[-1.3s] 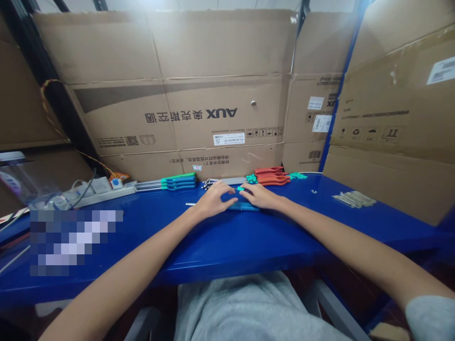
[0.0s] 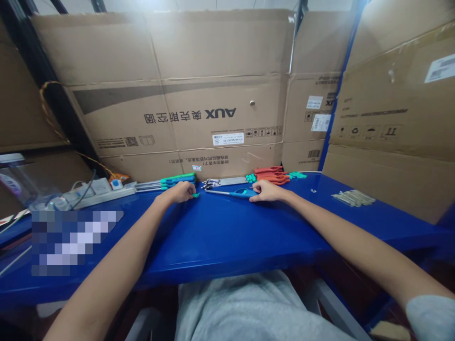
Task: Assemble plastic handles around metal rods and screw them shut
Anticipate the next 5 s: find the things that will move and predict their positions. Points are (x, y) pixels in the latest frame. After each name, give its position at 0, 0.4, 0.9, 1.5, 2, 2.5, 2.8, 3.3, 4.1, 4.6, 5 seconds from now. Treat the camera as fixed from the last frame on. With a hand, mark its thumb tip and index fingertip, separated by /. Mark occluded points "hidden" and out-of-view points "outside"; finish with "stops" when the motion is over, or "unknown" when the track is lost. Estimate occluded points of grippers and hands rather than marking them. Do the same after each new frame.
blue plastic handle with metal rod: (233, 194) (231, 192) (231, 193) (235, 196) (242, 198) (243, 196) (241, 197) (241, 200) (236, 200) (228, 198) (229, 198)
small green plastic collar: (196, 195) (199, 190) (198, 187) (204, 187) (215, 194) (215, 194) (214, 196) (215, 201) (214, 198) stops
left hand: (192, 199)/(194, 196) (199, 195)/(197, 191) (205, 190)/(198, 187) (208, 192)/(205, 188) (220, 198)/(217, 196) (220, 199)/(215, 196) (217, 199)/(214, 198) (219, 200)/(212, 206) (229, 201)/(227, 204) (215, 199)/(214, 198) (218, 200)/(218, 198)
right hand: (250, 201)/(260, 191) (249, 199)/(260, 191) (247, 201)/(259, 193) (248, 205)/(257, 198) (243, 204)/(250, 199) (244, 200)/(255, 197) (243, 198)/(253, 201) (244, 203)/(252, 208) (237, 202)/(247, 205) (244, 208)/(252, 197) (246, 202)/(255, 195)

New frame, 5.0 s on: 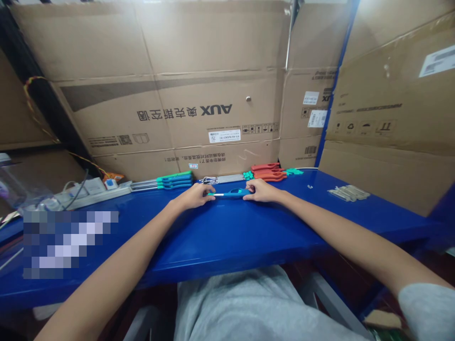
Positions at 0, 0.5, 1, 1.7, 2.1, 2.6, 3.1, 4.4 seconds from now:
small green plastic collar: (211, 194) (215, 195) (218, 197) (220, 199) (220, 198) (220, 198) (221, 197) (218, 193)
left hand: (215, 198)/(215, 195) (219, 199)/(220, 197) (224, 202)/(223, 201) (225, 203)/(225, 201) (225, 203)/(223, 204) (227, 203)/(225, 200) (227, 200)/(227, 197) (220, 196)/(220, 196)

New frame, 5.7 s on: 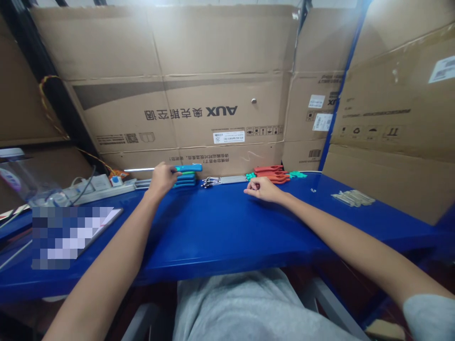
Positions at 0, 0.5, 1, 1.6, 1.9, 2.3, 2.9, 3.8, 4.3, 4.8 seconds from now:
left hand: (180, 173)/(178, 173) (176, 175)/(175, 176) stops

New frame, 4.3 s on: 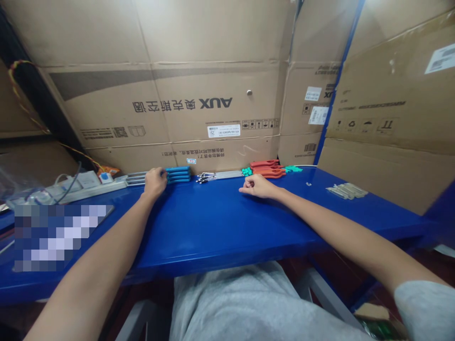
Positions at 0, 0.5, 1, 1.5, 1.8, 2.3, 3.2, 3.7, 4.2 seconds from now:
red plastic handle half: hidden hidden (264, 170) (264, 171) (244, 173) (225, 191) (228, 191) (216, 178) (214, 178)
red plastic handle half: hidden hidden (264, 168) (264, 169) (244, 170) (225, 188) (226, 188) (216, 176) (214, 176)
thin metal pick tool: hidden hidden hidden hidden hidden (244, 196) (245, 178) (245, 169) hidden
left hand: (165, 173)/(168, 174) (167, 174)/(166, 171) (195, 175)/(197, 173) (205, 180)/(208, 179) (216, 184)/(216, 176) (224, 197)/(216, 197) (227, 197)/(221, 195) (210, 186)/(210, 180) (208, 184)/(209, 178)
right hand: (239, 191)/(252, 187) (240, 191)/(252, 187) (273, 172)/(271, 170) (275, 174)/(272, 175) (253, 175)/(251, 176) (237, 192)/(235, 194) (237, 188)/(238, 191) (249, 173)/(256, 174) (250, 174)/(258, 179)

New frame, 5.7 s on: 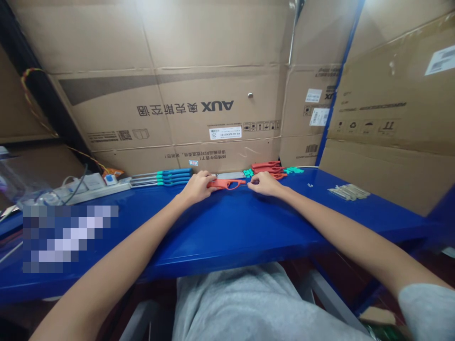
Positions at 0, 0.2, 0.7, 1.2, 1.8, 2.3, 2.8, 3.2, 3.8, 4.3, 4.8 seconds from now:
red plastic handle half: (221, 185) (222, 183) (212, 183) (216, 194) (223, 195) (232, 199) (228, 200) (232, 201) stops
red plastic handle half: (221, 182) (222, 180) (220, 184) (218, 187) (219, 187) (217, 186) (224, 191) (228, 193) stops
thin metal pick tool: (243, 183) (243, 183) (239, 180) (237, 180) (242, 195) (247, 192) (241, 193) (238, 192) (239, 197) stops
left hand: (216, 187)/(218, 180) (217, 187)/(217, 179) (225, 189)/(220, 180) (229, 199)/(227, 173) (229, 202)/(227, 166) (221, 189)/(220, 183) (222, 196)/(219, 198) (223, 202)/(227, 200) (226, 205)/(229, 201) (225, 204)/(227, 200) (224, 199)/(226, 200)
right hand: (249, 185)/(251, 190) (249, 184)/(251, 189) (244, 183)/(245, 185) (246, 184)/(244, 186) (243, 202)/(236, 200) (252, 195)/(247, 195) (247, 197)/(244, 198) (245, 194)/(242, 193) (245, 200)/(242, 199) stops

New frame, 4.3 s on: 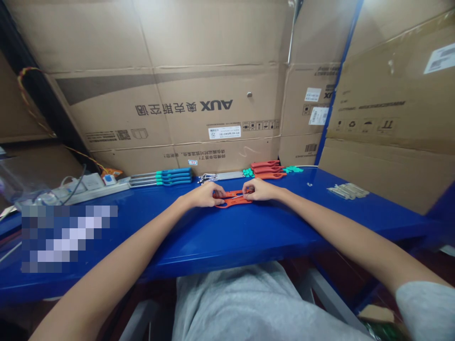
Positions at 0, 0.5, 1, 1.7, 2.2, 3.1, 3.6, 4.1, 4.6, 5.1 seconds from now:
left hand: (225, 203)/(226, 200) (224, 199)/(225, 200) (220, 196)/(223, 198) (217, 196)/(221, 197) (220, 195)/(223, 195) (221, 200)/(220, 201) stops

